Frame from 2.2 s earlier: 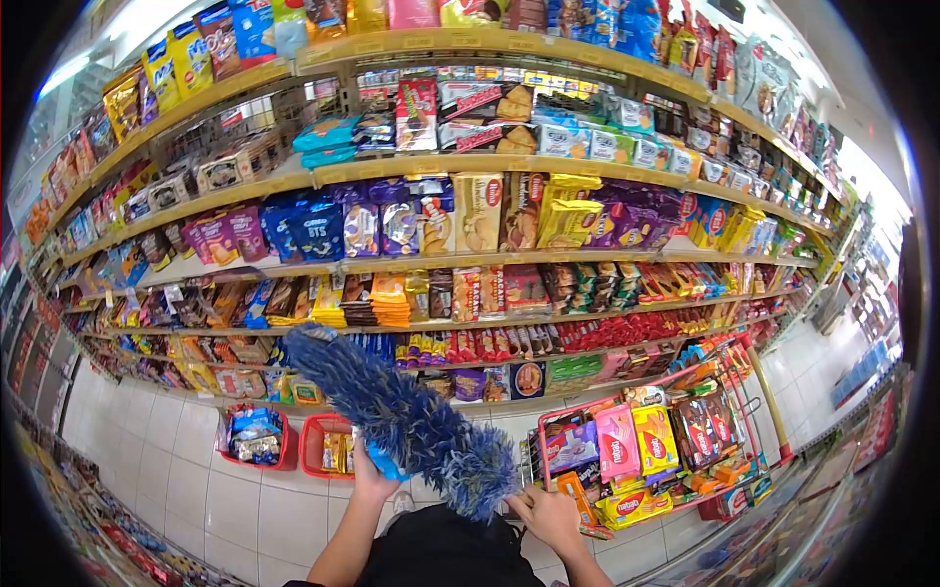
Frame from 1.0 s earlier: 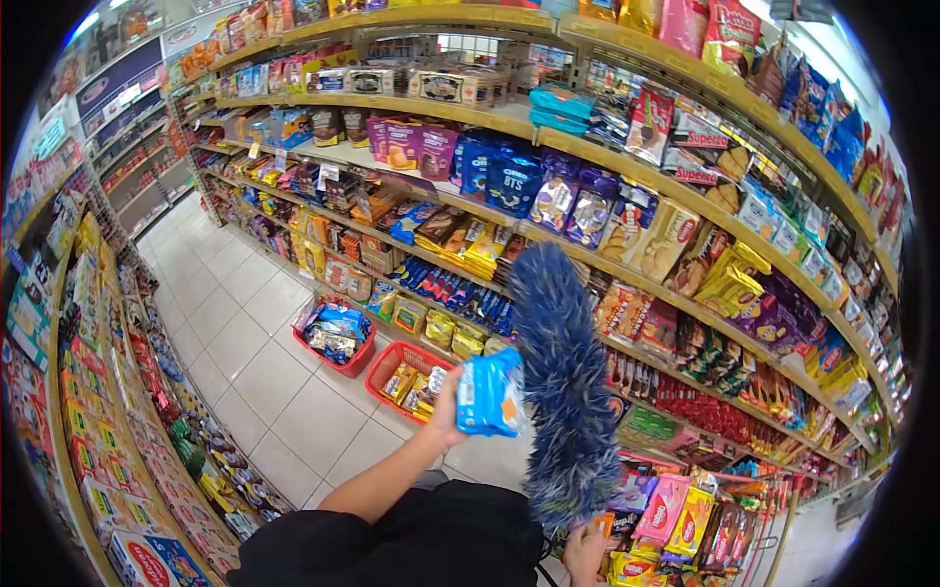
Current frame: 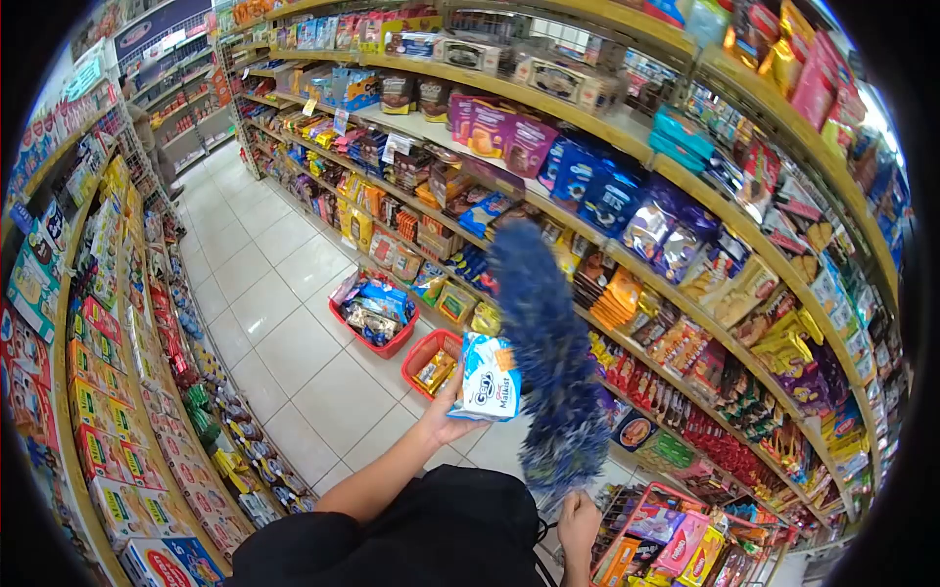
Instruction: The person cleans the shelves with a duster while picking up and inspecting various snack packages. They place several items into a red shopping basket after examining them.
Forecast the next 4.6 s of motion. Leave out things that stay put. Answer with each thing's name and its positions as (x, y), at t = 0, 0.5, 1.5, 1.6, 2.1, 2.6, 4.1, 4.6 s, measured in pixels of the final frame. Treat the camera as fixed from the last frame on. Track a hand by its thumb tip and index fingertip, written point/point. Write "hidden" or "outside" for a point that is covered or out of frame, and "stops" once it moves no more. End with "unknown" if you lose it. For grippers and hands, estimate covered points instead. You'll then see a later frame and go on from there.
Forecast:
blue fluffy duster: (552, 360) (415, 310) (339, 312) (347, 322) (354, 309) (342, 318) (384, 317) (384, 317)
blue and white Gery Malkist pack: (488, 377) (391, 327) (329, 278) (326, 283) (312, 310) (315, 334) (383, 388) (543, 390)
left hand: (458, 367)/(493, 371) (372, 320)/(380, 316) (333, 284)/(323, 276) (327, 284)/(323, 281) (315, 301)/(310, 304) (332, 332)/(341, 332) (385, 386)/(387, 386) (522, 372)/(535, 352)
right hand: (568, 492)/(571, 501) (442, 404)/(460, 423) (385, 381)/(403, 389) (392, 382)/(409, 389) (406, 381)/(422, 386) (401, 388)/(415, 391) (428, 403)/(433, 406) (514, 398)/(547, 404)

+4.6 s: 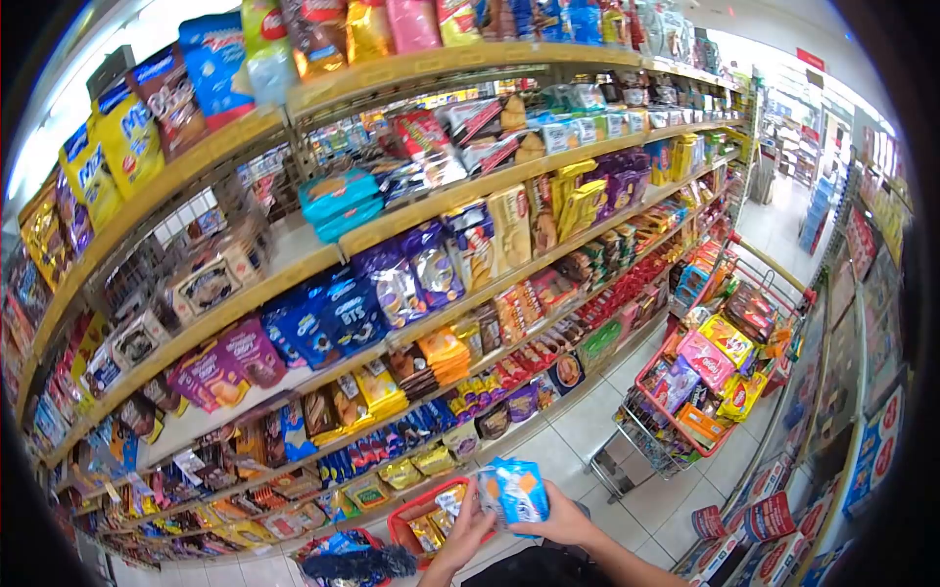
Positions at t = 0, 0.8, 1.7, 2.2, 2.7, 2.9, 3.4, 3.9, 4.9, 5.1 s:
blue and white Gery Malkist pack: (514, 492) (561, 242) (583, 222) (586, 100) (531, 107) (529, 111) hidden hidden hidden hidden
left hand: (488, 508)/(469, 482) (557, 239)/(532, 233) (599, 231)/(567, 218) (531, 356)/(522, 351) (486, 508)/(480, 513) (494, 502)/(484, 507) (526, 528)/(531, 537) outside outside outside
right hand: (513, 526)/(528, 489) (597, 232)/(589, 224) (610, 201)/(589, 173) (602, 90)/(600, 83) (543, 95)/(534, 88) (536, 97)/(527, 88) (567, 132)/(566, 120) (537, 451)/(537, 452) (421, 560)/(425, 556) (433, 563)/(435, 558)

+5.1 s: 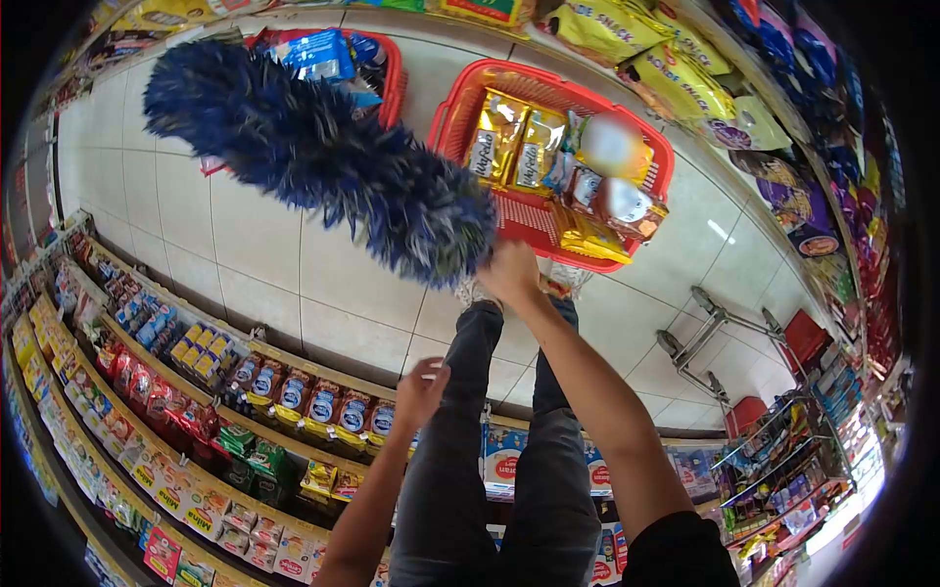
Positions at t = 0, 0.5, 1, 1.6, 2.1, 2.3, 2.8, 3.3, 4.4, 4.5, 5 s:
blue fluffy duster: (326, 158) (661, 258) (694, 372) hidden hidden hidden hidden hidden hidden hidden hidden
brown and white Gery Malkist pack: (615, 203) (615, 203) (613, 223) outside hidden hidden hidden hidden hidden hidden hidden
left hand: (447, 372)/(440, 363) (581, 225)/(553, 204) (619, 239)/(595, 211) outside unknown
right hand: (478, 255)/(488, 245) (621, 425)/(628, 411) (593, 473)/(597, 471) outside outside unknown

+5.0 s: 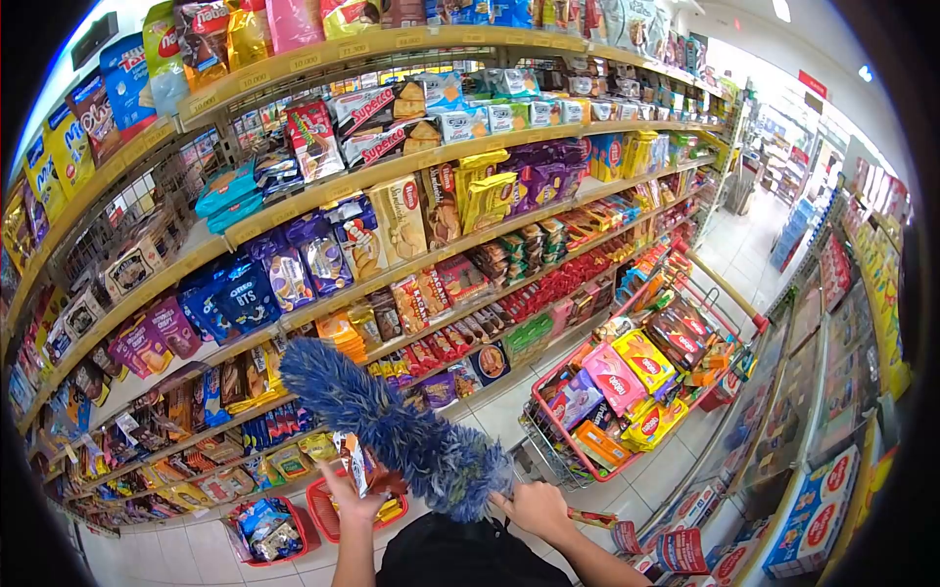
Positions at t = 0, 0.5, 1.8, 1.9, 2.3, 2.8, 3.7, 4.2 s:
blue fluffy duster: (397, 429) (400, 419) (278, 529) stops
brown and white Gery Malkist pack: (367, 467) (353, 446) (234, 584) outside outside (272, 539) (433, 440) (441, 359)
left hand: (325, 453)/(357, 449) (315, 445)/(357, 425) outside/(230, 578) outside/(243, 584) outside (267, 538)/(270, 538) (391, 419)/(407, 409) (426, 374)/(424, 333)
right hand: (492, 497)/(522, 502) (497, 486)/(523, 491) (369, 548)/(380, 543) (359, 543)/(370, 537) (333, 530)/(333, 524) (301, 526)/(305, 520) (485, 429)/(485, 424) (470, 362)/(478, 351)

